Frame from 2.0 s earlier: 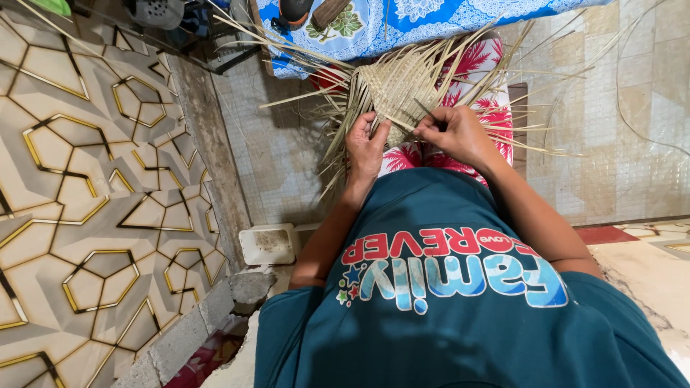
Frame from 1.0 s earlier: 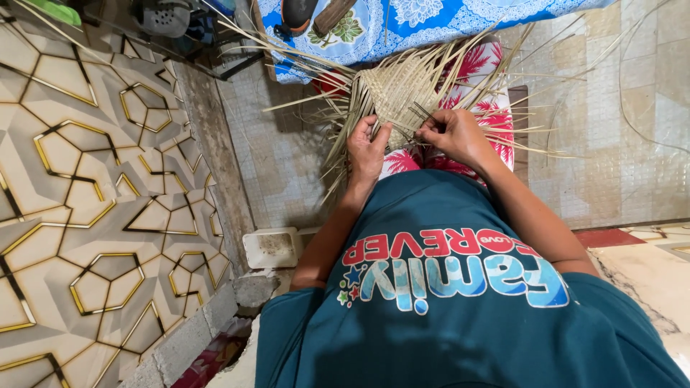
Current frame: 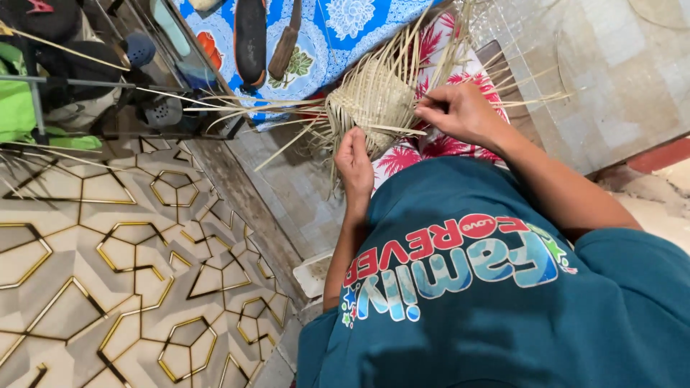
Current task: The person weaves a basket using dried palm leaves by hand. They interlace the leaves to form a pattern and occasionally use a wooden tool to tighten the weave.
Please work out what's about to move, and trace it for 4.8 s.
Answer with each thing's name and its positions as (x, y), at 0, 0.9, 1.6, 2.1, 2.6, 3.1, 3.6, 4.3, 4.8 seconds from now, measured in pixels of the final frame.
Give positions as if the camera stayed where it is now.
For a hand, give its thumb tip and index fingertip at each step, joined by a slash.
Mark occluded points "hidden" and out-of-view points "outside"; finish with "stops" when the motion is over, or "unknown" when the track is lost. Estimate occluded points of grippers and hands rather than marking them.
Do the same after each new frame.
thin metal weaving tool: (429, 99) (380, 112) (380, 112) (383, 108) (387, 112) hidden hidden (408, 103) (403, 105)
left hand: (359, 135)/(367, 133) (356, 132)/(357, 129) (348, 130)/(357, 127) (358, 128)/(359, 125) (366, 126)/(369, 125) (358, 123)/(358, 116) (357, 127)/(360, 121) stops
right hand: (415, 119)/(418, 117) (378, 133)/(385, 136) (380, 131)/(386, 131) (384, 130)/(381, 119) (384, 118)/(387, 115) (403, 118)/(389, 113) (425, 93)/(410, 80) (410, 122)/(414, 120) (406, 124)/(411, 123)

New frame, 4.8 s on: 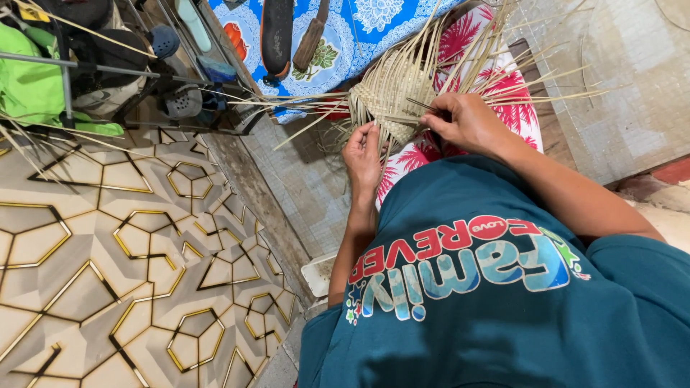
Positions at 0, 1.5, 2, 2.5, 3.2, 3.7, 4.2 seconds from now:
woven palm leaf basket: (392, 97) (393, 94) (393, 94) (383, 118) (429, 113) (411, 114) (404, 123)
thin metal weaving tool: (423, 106) (419, 108) (458, 64) hidden hidden hidden hidden
left hand: (374, 129)/(376, 123) (383, 128)/(383, 125) (381, 124)/(380, 127) (342, 157)/(342, 135) (407, 116)/(407, 115) (401, 152)/(395, 130) (261, 235)/(259, 229)
right hand: (424, 124)/(430, 124) (418, 130)/(423, 128) (434, 70)/(445, 52) (623, 6)/outside (437, 115)/(443, 68) (419, 120)/(425, 89) (428, 110)/(436, 88)

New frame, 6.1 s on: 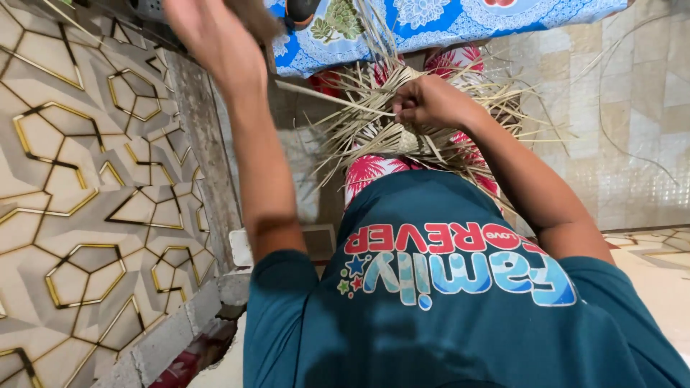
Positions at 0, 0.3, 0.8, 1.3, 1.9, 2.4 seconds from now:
woven palm leaf basket: (404, 116) (402, 114) (397, 109) (417, 106) (435, 103) (440, 105)
wooden-handled knife: (264, 32) (347, 136) (344, 121) (370, 116) outside outside
left hand: outside (364, 140)/(364, 141) (365, 111)/(363, 109) (365, 130)/(367, 123) outside outside
right hand: (399, 121)/(400, 121) (395, 120)/(396, 117) (398, 126)/(396, 111) (511, 89)/(489, 88) (471, 138)/(465, 130) (458, 148)/(452, 140)

